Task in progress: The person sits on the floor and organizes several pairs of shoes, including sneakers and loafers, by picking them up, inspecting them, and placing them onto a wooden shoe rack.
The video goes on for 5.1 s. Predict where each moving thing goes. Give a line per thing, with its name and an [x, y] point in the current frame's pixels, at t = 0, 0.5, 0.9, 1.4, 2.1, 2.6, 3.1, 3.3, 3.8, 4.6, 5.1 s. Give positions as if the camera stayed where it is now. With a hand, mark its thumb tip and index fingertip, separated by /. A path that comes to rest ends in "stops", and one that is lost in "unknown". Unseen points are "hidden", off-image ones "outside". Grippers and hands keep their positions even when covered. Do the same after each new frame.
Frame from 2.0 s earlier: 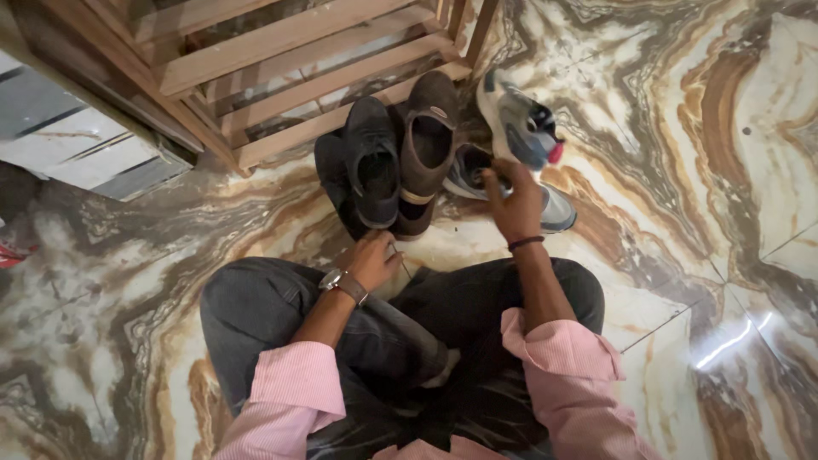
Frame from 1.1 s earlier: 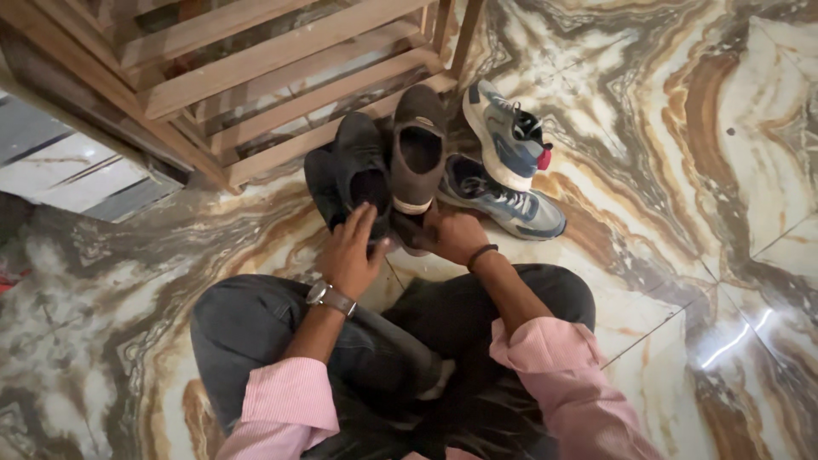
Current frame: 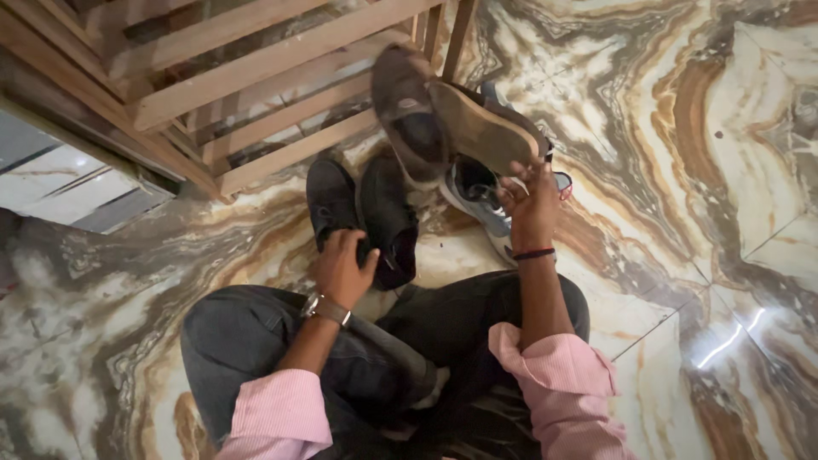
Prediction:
black lace-up shoe: [332, 207] [335, 216] [336, 215] [324, 209] [321, 224] stops
left hand: [375, 251]/[359, 236] [375, 274]/[358, 254] [354, 270]/[351, 256] [299, 231]/[276, 220] [383, 267]/[369, 271] [387, 272]/[376, 270] [386, 268]/[376, 267] [387, 269]/[377, 267] [388, 269]/[377, 270] [395, 270]/[387, 266] [394, 272]/[387, 267]
right hand: [550, 170]/[532, 159] [486, 179]/[480, 176] [435, 240]/[442, 222] [491, 179]/[492, 179] [478, 182]/[474, 195] [426, 245]/[433, 240] [430, 259]/[439, 251] [429, 260]/[438, 252] [430, 256]/[436, 244] [420, 252]/[425, 239] [418, 258]/[426, 244]

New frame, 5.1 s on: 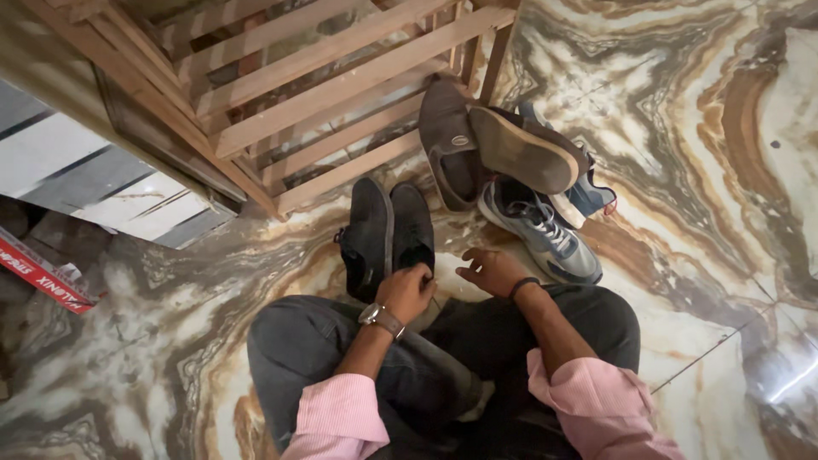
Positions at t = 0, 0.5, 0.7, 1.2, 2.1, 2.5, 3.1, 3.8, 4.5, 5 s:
black lace-up shoe: [412, 231] [412, 231] [412, 231] [412, 231] [412, 231] [412, 231] [418, 242] [434, 222] [426, 197] [429, 223]
black lace-up shoe: [368, 238] [368, 238] [368, 238] [368, 238] [368, 238] [368, 238] [374, 236] [380, 235] [387, 233] [386, 237]
left hand: [435, 283]/[429, 278] [421, 276]/[428, 264] [425, 272]/[429, 263] [417, 285]/[422, 274] [431, 308]/[425, 303] [426, 282]/[414, 275] [379, 259]/[358, 258] [394, 289]/[376, 272] [396, 288]/[381, 272] [407, 279]/[388, 275]
right hand: [459, 271]/[466, 257] [462, 270]/[469, 257] [460, 270]/[467, 257] [459, 268]/[466, 255] [387, 339]/[380, 317] [455, 265]/[456, 246] [445, 312]/[437, 286] [449, 264]/[461, 246] [471, 244]/[472, 234] [516, 238]/[530, 209]

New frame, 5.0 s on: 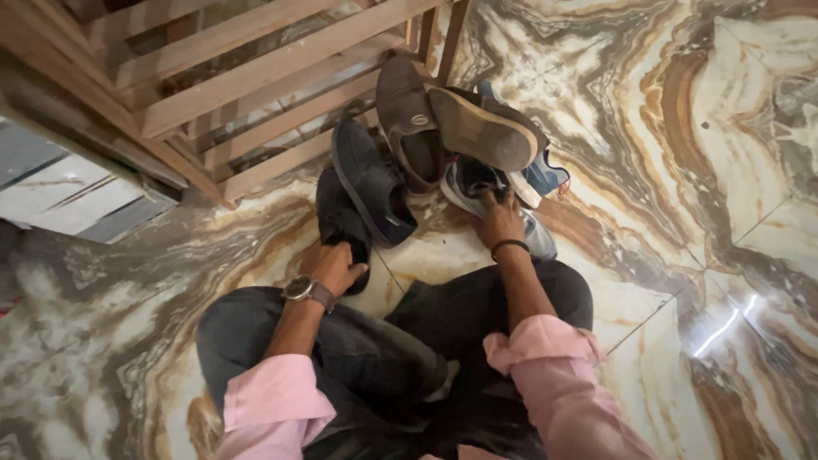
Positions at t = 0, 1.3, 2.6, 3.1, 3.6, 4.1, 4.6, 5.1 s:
blue and white sneaker: [537, 169] [537, 169] [459, 115] [482, 116] [539, 111] [621, 96] stops
blue and white sneaker: [496, 204] [388, 152] [385, 179] stops
black lace-up shoe: [341, 225] [342, 228] [342, 234] [343, 236] [380, 266] [473, 177] stops
left hand: [366, 267]/[346, 264] [368, 261]/[350, 258] [364, 264]/[348, 253] [348, 276]/[353, 270] [417, 258]/[402, 259] [469, 203]/[466, 187] [440, 294]/[436, 282] [436, 292]/[433, 274]
right hand: [474, 218]/[486, 189] [413, 184]/[409, 169] [503, 176]/[529, 155] [513, 175]/[511, 174] [541, 166]/[534, 168] [558, 164]/[546, 167] [541, 164]/[539, 165] [572, 179]/[579, 177]

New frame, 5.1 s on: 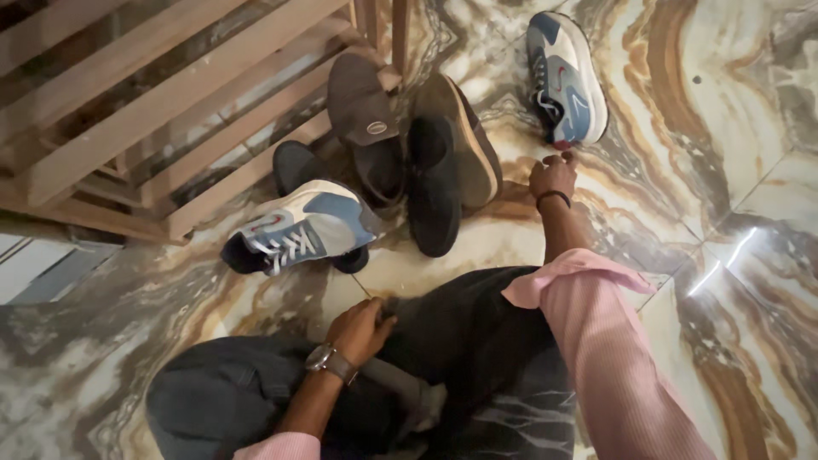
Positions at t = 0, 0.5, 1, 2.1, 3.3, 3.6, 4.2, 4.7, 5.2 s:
blue and white sneaker: [567, 79] [556, 73] [541, 116] [520, 135] [510, 161] stops
blue and white sneaker: [300, 230] [300, 230] [300, 230] [300, 230] [283, 242] [296, 228] [314, 187] stops
left hand: [392, 321]/[388, 300] [392, 320]/[383, 301] [396, 319]/[390, 300] [389, 316]/[384, 297] [291, 275]/[257, 263] [301, 263]/[286, 258] [345, 223]/[328, 205] [365, 286]/[366, 266] [369, 305]/[367, 300]
right hand: [535, 164]/[542, 160] [530, 167]/[540, 160] [505, 162]/[512, 162] [543, 139]/[536, 148] [391, 275]/[397, 259] [393, 270]/[406, 259] [403, 262]/[404, 247] stops

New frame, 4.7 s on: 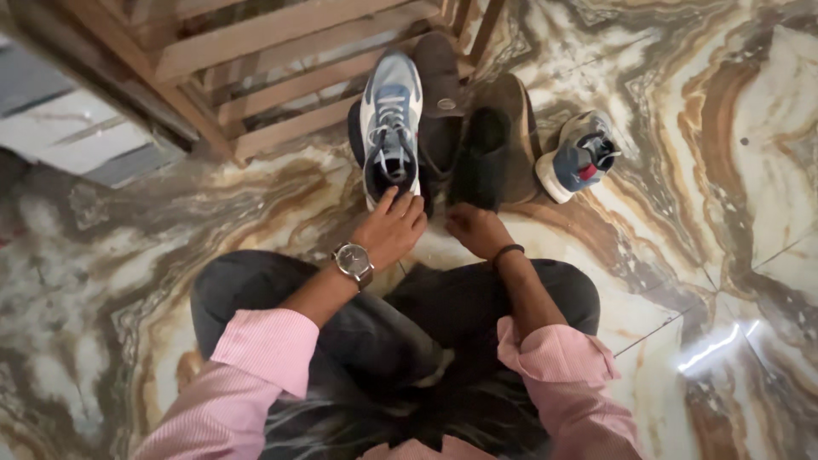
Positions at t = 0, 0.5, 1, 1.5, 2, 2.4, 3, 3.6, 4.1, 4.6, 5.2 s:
blue and white sneaker: [392, 128] [392, 134] [392, 134] [392, 134] [392, 146] [396, 148] [315, 122] [314, 134] [314, 132] [313, 133] [323, 147]
black lace-up shoe: [359, 134] [359, 134] [359, 134] [359, 134] [359, 134] [359, 134] [394, 185] [389, 170] stops
left hand: [414, 229]/[419, 212] [409, 250]/[409, 246] [402, 249]/[404, 243] [396, 240]/[397, 234] [391, 203]/[355, 171] [399, 214]/[373, 193] [349, 189]/[316, 169] [394, 238]/[378, 233] [356, 210]/[338, 199] [346, 212]/[333, 198] [363, 211]/[348, 199]
right hand: [448, 224]/[450, 214] [447, 223]/[452, 214] [448, 226]/[454, 216] [422, 232]/[429, 202] [417, 235]/[429, 226] [412, 240]/[430, 227] [414, 241]/[429, 228] [427, 221]/[433, 192] [417, 231]/[422, 206] stops

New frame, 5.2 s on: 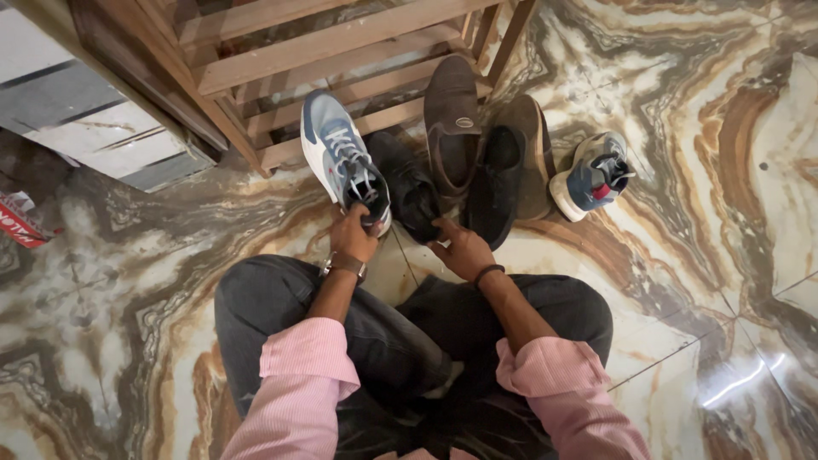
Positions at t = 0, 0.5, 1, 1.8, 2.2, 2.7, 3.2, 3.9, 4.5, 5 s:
blue and white sneaker: [345, 162] [344, 162] [345, 162] [357, 160] [349, 140] [290, 115] [275, 101] [273, 98] stops
left hand: [381, 225]/[366, 212] [381, 212]/[356, 205] [380, 212]/[355, 205] [383, 209]/[360, 207] [375, 195]/[349, 190] [314, 145]/[290, 137] [297, 135]/[263, 132] [309, 136]/[295, 137] [315, 138]/[283, 132] [313, 138]/[274, 129]

